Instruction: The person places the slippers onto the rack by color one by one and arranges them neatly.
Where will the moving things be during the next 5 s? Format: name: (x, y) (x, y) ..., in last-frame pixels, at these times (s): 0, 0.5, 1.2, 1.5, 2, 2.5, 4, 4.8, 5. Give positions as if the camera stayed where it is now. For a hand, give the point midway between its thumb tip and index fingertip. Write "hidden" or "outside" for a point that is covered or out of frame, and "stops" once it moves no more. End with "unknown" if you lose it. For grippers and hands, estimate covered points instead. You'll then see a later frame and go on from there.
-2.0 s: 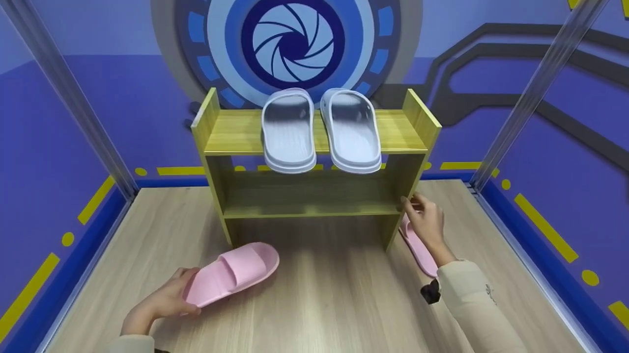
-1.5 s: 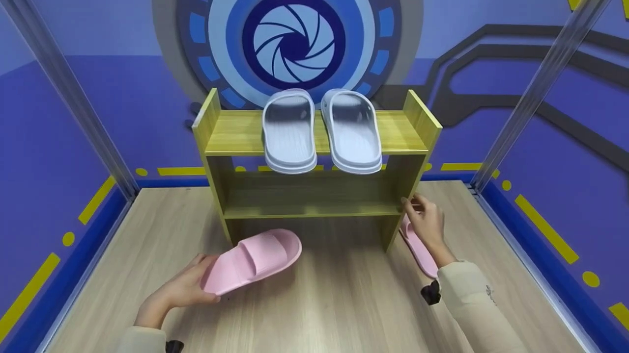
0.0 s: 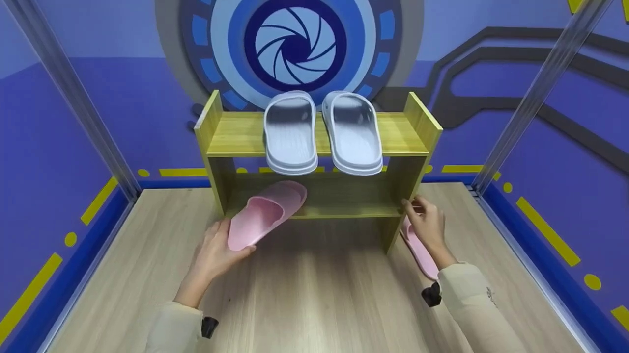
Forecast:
pink slipper: (266, 215) (271, 214) (276, 212) (280, 211) (282, 209) (284, 204) stops
left hand: (247, 235) (252, 238) (264, 241) (273, 240) (279, 237) (283, 230) (279, 227) (226, 196) (227, 196)

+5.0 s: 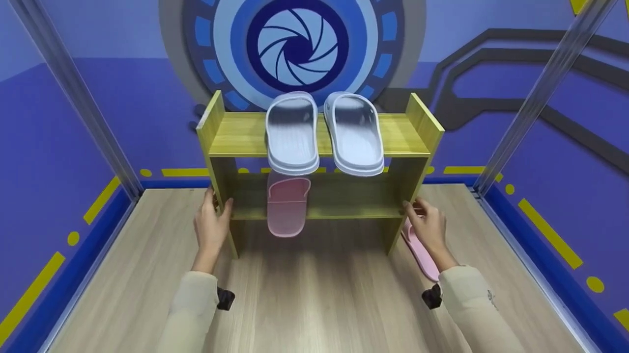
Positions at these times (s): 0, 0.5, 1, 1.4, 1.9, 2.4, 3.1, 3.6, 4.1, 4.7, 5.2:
pink slipper: (421, 251) (421, 251) (421, 251) (421, 251) (424, 244) (423, 241) (423, 239) (425, 239) (425, 239) (426, 240) (430, 247)
right hand: (409, 206) (408, 206) (425, 206) (440, 233) (436, 252) (434, 260) (433, 264) (435, 265) (436, 261) (438, 263) (448, 270)

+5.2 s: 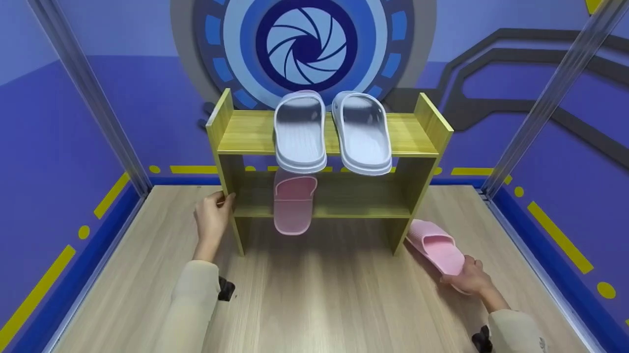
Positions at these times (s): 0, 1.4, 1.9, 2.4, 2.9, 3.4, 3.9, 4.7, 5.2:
pink slipper: (436, 248) (427, 272) (402, 270) (383, 263) (376, 240) (380, 219) (379, 216) (376, 208) (368, 203)
right hand: (454, 272) (461, 288) (433, 282) (415, 272) (409, 255) (409, 241) (409, 236) (397, 232) (395, 230)

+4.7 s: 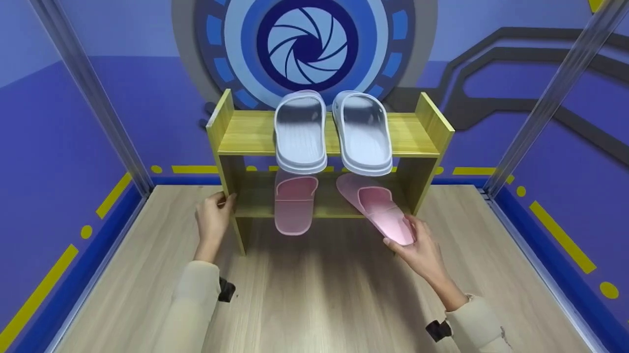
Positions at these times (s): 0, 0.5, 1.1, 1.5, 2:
pink slipper: (376, 208) (369, 203) (359, 201) (356, 199) (354, 198)
right hand: (398, 232) (396, 230) (378, 233) (371, 230) (370, 229)

